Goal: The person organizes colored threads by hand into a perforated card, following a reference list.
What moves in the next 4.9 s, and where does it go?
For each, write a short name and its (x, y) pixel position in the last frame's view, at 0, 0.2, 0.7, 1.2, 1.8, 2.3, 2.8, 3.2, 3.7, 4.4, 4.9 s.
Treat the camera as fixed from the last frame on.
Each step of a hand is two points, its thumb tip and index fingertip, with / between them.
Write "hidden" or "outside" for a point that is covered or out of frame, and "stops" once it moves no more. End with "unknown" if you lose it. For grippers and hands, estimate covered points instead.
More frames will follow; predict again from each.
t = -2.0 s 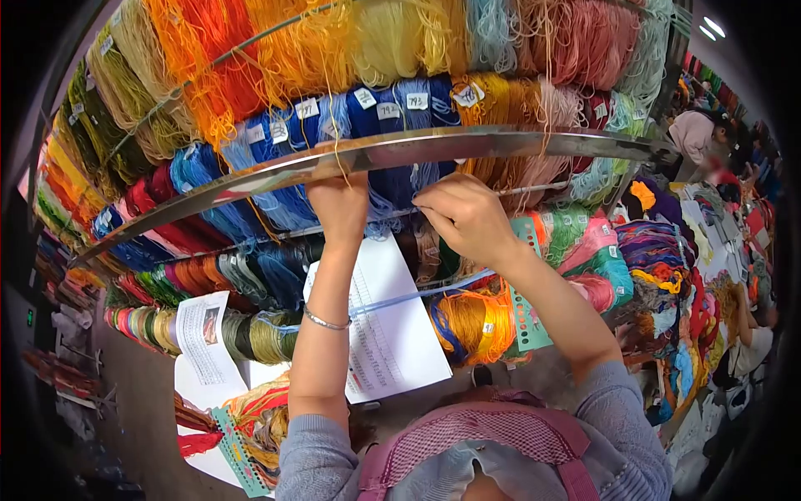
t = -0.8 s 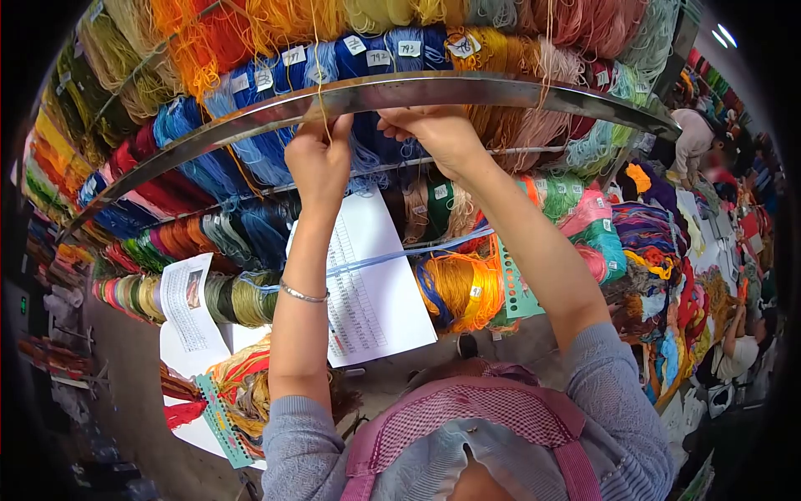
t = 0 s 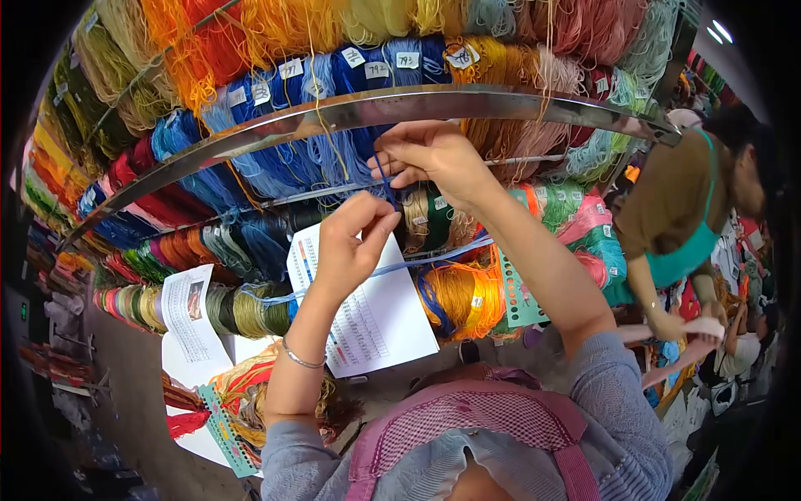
dark blue thread strand: (388, 185) (382, 159) (381, 145) (400, 135) hidden hidden (504, 235) (526, 255) (509, 263) (509, 263) (512, 256)
left hand: (393, 219)/(387, 217) (365, 166)/(372, 165) (360, 139)/(375, 138) (376, 127)/(389, 131) (381, 144)/(393, 146) (372, 166)/(370, 164) (504, 254)/(498, 262) (496, 257)/(498, 250) (493, 260)/(495, 261) (470, 253)/(482, 246) (473, 256)/(477, 255)
right hand: (385, 147)/(378, 149) (383, 146)/(375, 149) (390, 144)/(379, 144) (404, 136)/(397, 142) (404, 131)/(401, 140) (672, 347)/(674, 350) (555, 259)/(555, 249) (515, 255)/(516, 250) (505, 267)/(511, 255) stops

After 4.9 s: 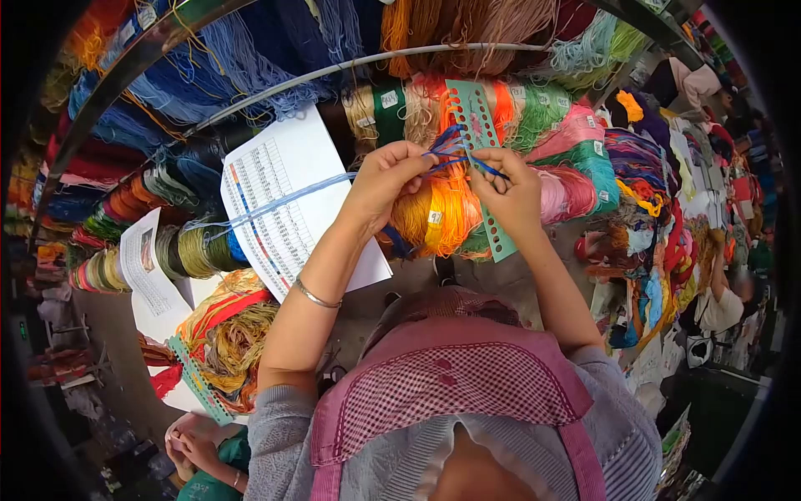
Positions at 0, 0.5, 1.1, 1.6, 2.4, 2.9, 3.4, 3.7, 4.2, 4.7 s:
green perforated thread card: (483, 169) (480, 167) (473, 168) (475, 158) (465, 162) (467, 175) stops
dark blue thread strand: (476, 163) (465, 160) (475, 163) (388, 164) (311, 210) stops
left hand: (428, 162)/(433, 161) (414, 175)/(412, 164) (438, 161)/(450, 172) (325, 168)/(325, 191) (151, 185)/(157, 174) (174, 65)/(179, 50) (212, 42)/(196, 32) (211, 45)/(196, 39) (269, 152)/(261, 151) (230, 75)/(247, 65)
right hand: (473, 177)/(478, 158) (470, 171)/(472, 154) (468, 176)/(479, 142) (469, 165)/(479, 129) (435, 156)/(443, 120) (252, 83)/(221, 67) (281, 27)/(263, 25) (286, 34)/(271, 26) (255, 74)/(250, 70) (249, 67)/(242, 79)

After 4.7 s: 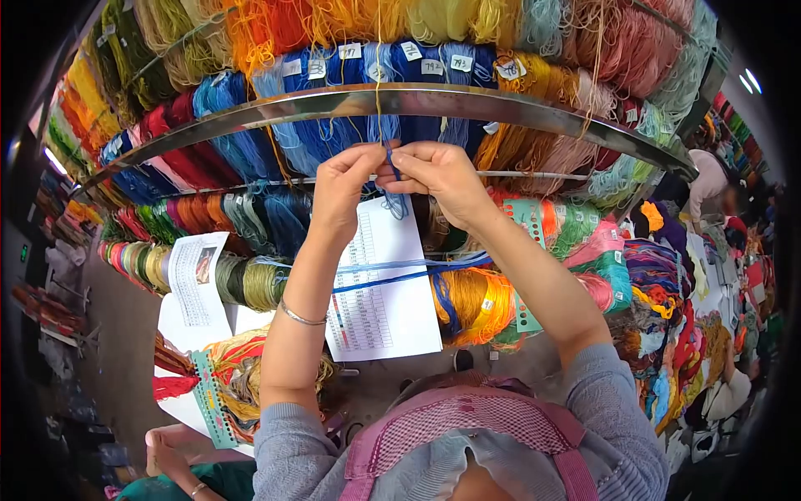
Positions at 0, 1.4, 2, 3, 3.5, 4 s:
green perforated thread card: (527, 267) (527, 267) (527, 267) (534, 260) (515, 263) (510, 261)
royal blue thread strand: (393, 169) (388, 160) (436, 245) (535, 268) (522, 268) (511, 269)
left hand: (379, 153)/(388, 150) (354, 136)/(350, 140) (395, 210)/(393, 208) (509, 271)/(514, 265) (512, 263)/(512, 265) (511, 268)/(515, 272)
right hand: (398, 154)/(384, 159) (403, 154)/(398, 157) (466, 304)/(461, 306) (523, 268)/(527, 263) (511, 275)/(518, 262) (510, 278)/(524, 253)

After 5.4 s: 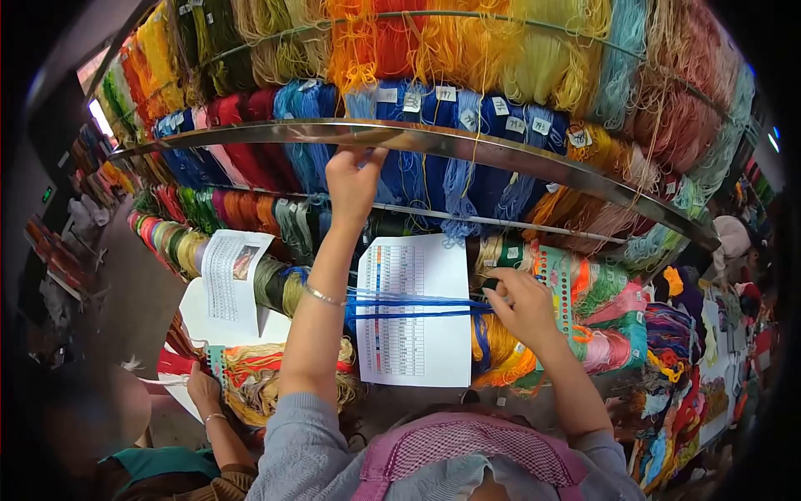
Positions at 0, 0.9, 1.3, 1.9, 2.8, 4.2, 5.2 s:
medium blue thread strand: hidden hidden hidden (418, 207) (411, 180) (552, 312) (549, 321)
left hand: (383, 150)/(380, 141) (389, 158)/(384, 156) (377, 164)/(378, 163) (423, 247)/(426, 251) (406, 168)/(412, 173) (544, 315)/(545, 315) (533, 305)/(539, 306)
right hand: (492, 295)/(496, 277) (450, 286)/(453, 283) (453, 286)/(458, 283) (430, 184)/(412, 187) (424, 188)/(420, 193) (563, 318)/(561, 317) (543, 327)/(550, 313)

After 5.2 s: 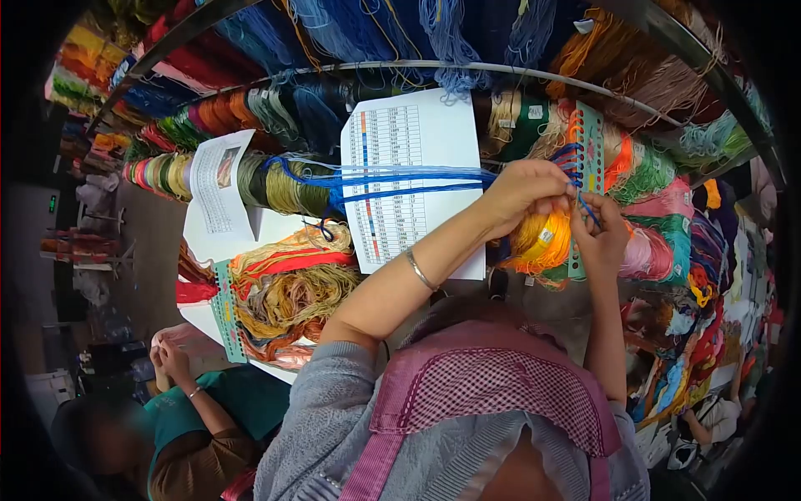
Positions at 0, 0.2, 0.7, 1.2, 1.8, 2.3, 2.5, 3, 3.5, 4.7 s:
medium blue thread strand: (583, 205) (591, 208) (567, 179) (414, 160) stops
dark teal thread strand: hidden hidden hidden hidden hidden hidden (248, 36) (240, 50) (418, 160) (593, 220)
left hand: (564, 184)/(571, 186) (582, 209)/(588, 209) (554, 183)/(535, 175) (252, 42)/(248, 39) (256, 25)/(265, 24) (252, 28)/(256, 23) (255, 30)/(255, 25) (242, 40)/(249, 43) (474, 235)/(474, 229) (576, 206)/(578, 203)
right hand: (576, 213)/(586, 197) (574, 213)/(596, 188) (576, 204)/(604, 177) (567, 195)/(586, 171) (524, 176)/(530, 155) (477, 176)/(480, 159) (478, 182)/(481, 168) (474, 187)/(479, 178) (523, 174)/(514, 172) (579, 220)/(587, 210)

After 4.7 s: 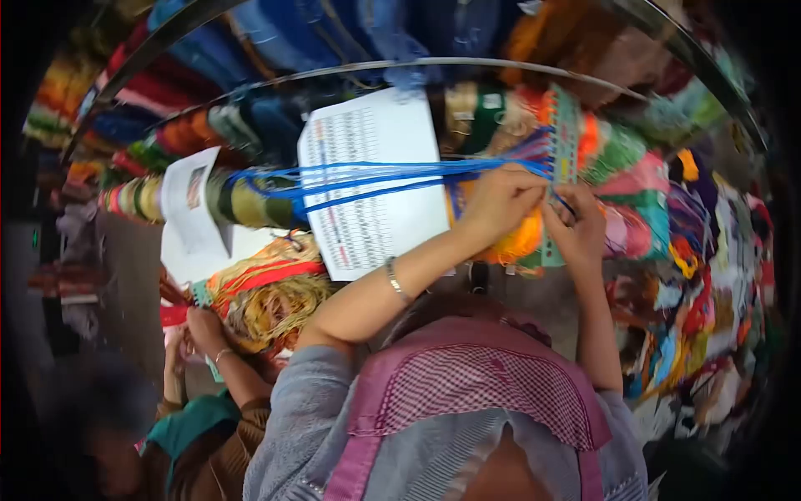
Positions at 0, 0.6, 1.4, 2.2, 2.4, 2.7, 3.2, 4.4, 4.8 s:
green perforated thread card: (561, 177) (553, 177) (545, 174) (556, 176) (556, 174) (555, 175) (552, 175) (545, 171) (547, 172)
royal blue thread strand: (376, 180) (376, 180) (376, 180) (386, 192) (386, 193) hidden hidden hidden hidden
medium blue thread strand: (376, 164) (376, 164) (376, 164) (386, 184) (386, 185) hidden hidden hidden hidden
dark teal thread strand: (562, 204) (559, 202) (375, 186) (371, 206) (371, 206) hidden hidden hidden hidden
light blue thread strands: (373, 173) (373, 173) (373, 173) (388, 188) (390, 188) hidden hidden hidden hidden
left hand: (540, 192)/(543, 188) (545, 205)/(549, 203) (260, 176)/(255, 182) (306, 207)/(303, 192) (307, 203)/(303, 198) (236, 133)/(235, 129) (191, 69)/(189, 70) (186, 60)/(180, 64) (180, 83)/(182, 80)
right hand: (546, 206)/(553, 195) (538, 212)/(561, 183) (535, 208)/(556, 178) (545, 198)/(576, 162) (544, 199)/(575, 164) (561, 188)/(587, 158) (558, 192)/(573, 168) (530, 191)/(537, 172) (495, 185)/(496, 168)

